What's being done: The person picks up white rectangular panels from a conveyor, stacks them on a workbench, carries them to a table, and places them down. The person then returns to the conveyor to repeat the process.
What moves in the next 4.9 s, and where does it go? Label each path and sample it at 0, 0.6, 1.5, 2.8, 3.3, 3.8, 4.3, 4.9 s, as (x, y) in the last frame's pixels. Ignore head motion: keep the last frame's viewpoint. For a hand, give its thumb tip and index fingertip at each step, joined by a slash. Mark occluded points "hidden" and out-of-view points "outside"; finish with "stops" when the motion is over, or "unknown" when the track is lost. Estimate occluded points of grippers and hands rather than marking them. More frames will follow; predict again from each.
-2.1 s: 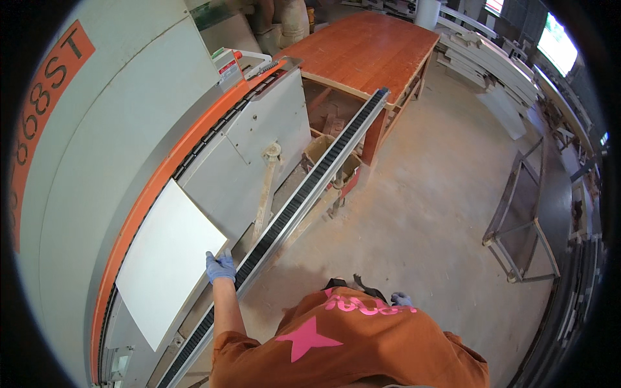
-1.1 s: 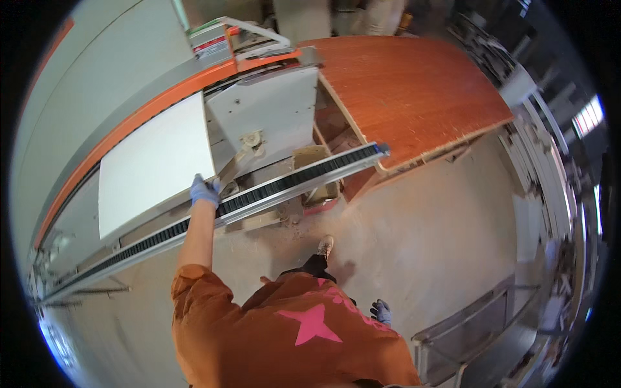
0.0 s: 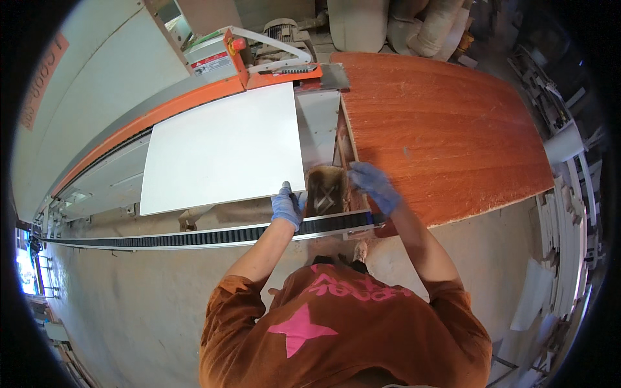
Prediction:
white rectangular panel: (223, 150) (270, 133) (354, 132) (447, 168) (443, 163) (445, 158) (445, 159) (448, 165)
left hand: (286, 182)/(288, 181) (342, 176)/(345, 175) (321, 186)/(330, 183) (413, 222)/(414, 196) (411, 223)/(403, 195) (412, 224)/(404, 197) (414, 223)/(407, 196) (418, 224)/(410, 197)
right hand: (355, 175)/(352, 166) (344, 150)/(337, 153) (442, 169)/(430, 169) (480, 237)/(485, 225) (479, 245)/(480, 235) (477, 243)/(479, 231) (476, 241)/(476, 232) (483, 242)/(483, 229)

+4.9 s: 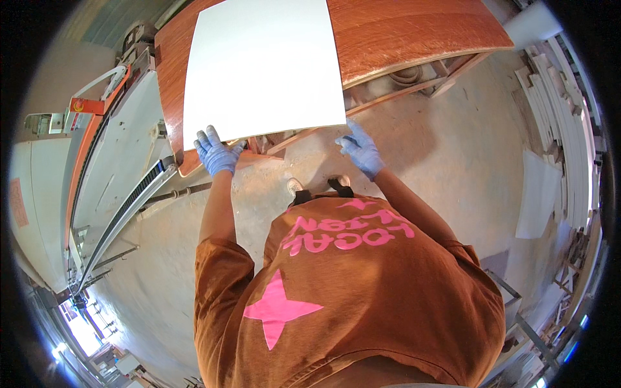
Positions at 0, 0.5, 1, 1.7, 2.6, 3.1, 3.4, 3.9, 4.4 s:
white rectangular panel: (264, 66) (261, 64) (259, 65) (266, 51) stops
left hand: (241, 146)/(208, 127) (242, 146)/(209, 127) (245, 143)/(210, 128) (259, 144)/(234, 124) (156, 190)/(155, 186) (150, 185)/(148, 183) (147, 183)/(146, 181) (142, 189)/(146, 184) (141, 189)/(145, 183)
right hand: (341, 141)/(344, 122) (343, 143)/(340, 123) (340, 139)/(335, 133) (378, 91)/(369, 95) (314, 90)/(321, 76) (319, 89)/(325, 75) (292, 96)/(300, 85) (327, 90)/(329, 77) (299, 96)/(305, 84)

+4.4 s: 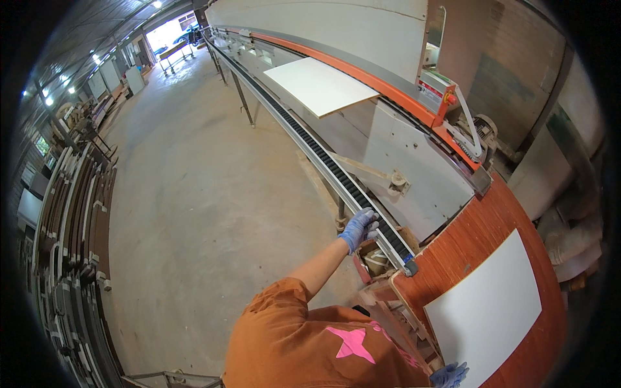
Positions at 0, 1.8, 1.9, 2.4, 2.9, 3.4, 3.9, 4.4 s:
white rectangular panel: (320, 85) (417, 156) (425, 162) (458, 195) (516, 247) (530, 289) (516, 363) outside
left hand: (370, 211)/(371, 208) (395, 181)/(395, 184) (400, 183)/(399, 186) (413, 200)/(415, 205) (444, 238)/(443, 242) (429, 248)/(435, 255) (454, 312)/(455, 306) (433, 334)/(452, 318)
right hand: (459, 364)/(466, 365) (452, 365)/(463, 364) (452, 364)/(463, 363) (466, 326)/(472, 323) (473, 272)/(467, 272) (478, 336)/(473, 333) outside outside

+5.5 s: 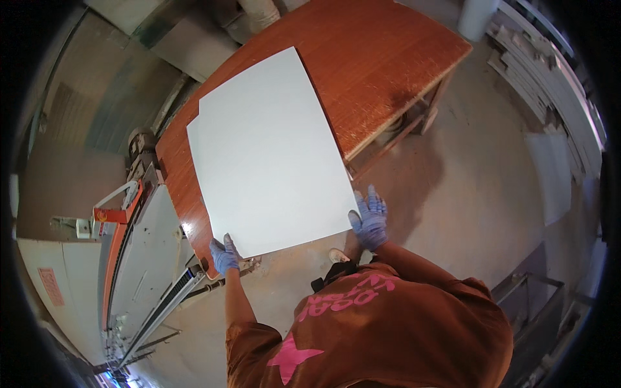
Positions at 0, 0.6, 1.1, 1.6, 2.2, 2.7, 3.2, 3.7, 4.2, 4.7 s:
white rectangular panel: (272, 147) (279, 172) (280, 219) (175, 302) (140, 348) (136, 363) (122, 351) (120, 353) (110, 345) (108, 348)
white rectangular panel: (272, 158) (289, 177) (286, 218) (168, 310) (133, 353) (131, 365) (118, 353) (117, 354) (107, 347) (107, 349)
left hand: (227, 236)/(213, 239) (264, 263)/(250, 260) (266, 274)/(264, 271) (224, 386)/(222, 382) outside outside (150, 383)/(153, 383) (141, 377)/(143, 378) (130, 369)/(132, 369) (125, 368)/(127, 368)
right hand: (351, 215)/(359, 192) (386, 203)/(384, 190) (347, 184)/(343, 187) (228, 247)/(233, 242) (156, 317)/(159, 311) (141, 339)/(145, 335) (131, 338)/(134, 333) (125, 340)/(127, 337) (116, 337)/(117, 334) (113, 340)/(114, 338)

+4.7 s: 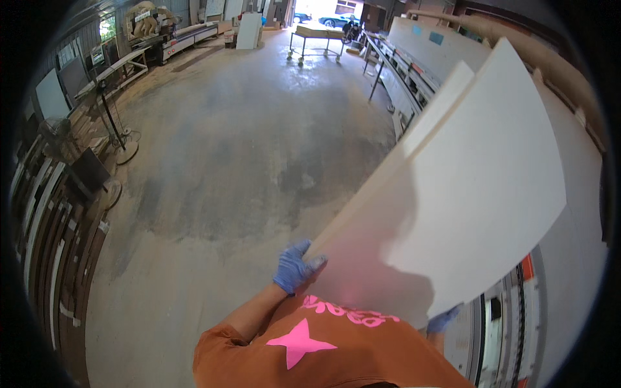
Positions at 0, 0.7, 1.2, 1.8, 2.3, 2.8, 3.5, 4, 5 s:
white rectangular panel: (451, 194) (376, 88) (371, 65) (363, 50) (358, 41) (353, 36) (354, 32) (347, 30) (332, 31)
white rectangular panel: (466, 199) (386, 91) (378, 69) (368, 50) (359, 40) (355, 34) (357, 32) (350, 30) (333, 29)
left hand: (326, 258)/(318, 253) (332, 101)/(328, 105) (336, 70)/(333, 73) (338, 53)/(337, 56) (340, 45)/(338, 47) (337, 41)/(336, 43) (339, 34)/(338, 36) (335, 31)/(335, 33) (329, 29)/(325, 28)
right hand: (462, 304)/(455, 288) (419, 138)/(414, 141) (400, 101)/(398, 105) (390, 77)/(388, 80) unknown

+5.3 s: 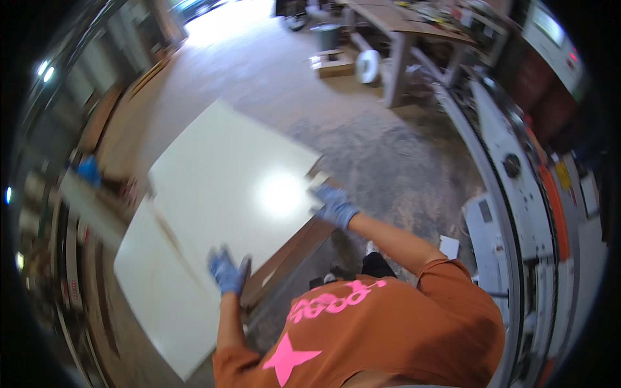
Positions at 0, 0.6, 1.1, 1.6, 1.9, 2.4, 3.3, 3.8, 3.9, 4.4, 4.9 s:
left hand: (248, 259)/(222, 247) (392, 128)/(388, 115) (392, 87)/(391, 82) (392, 43)/(393, 40) (409, 41)/(411, 36) (426, 42)/(427, 36) stops
right hand: (312, 209)/(312, 189) (459, 146)/(468, 139) (455, 88)/(460, 85) (521, 37)/(527, 37) (544, 32)/(551, 34) unknown

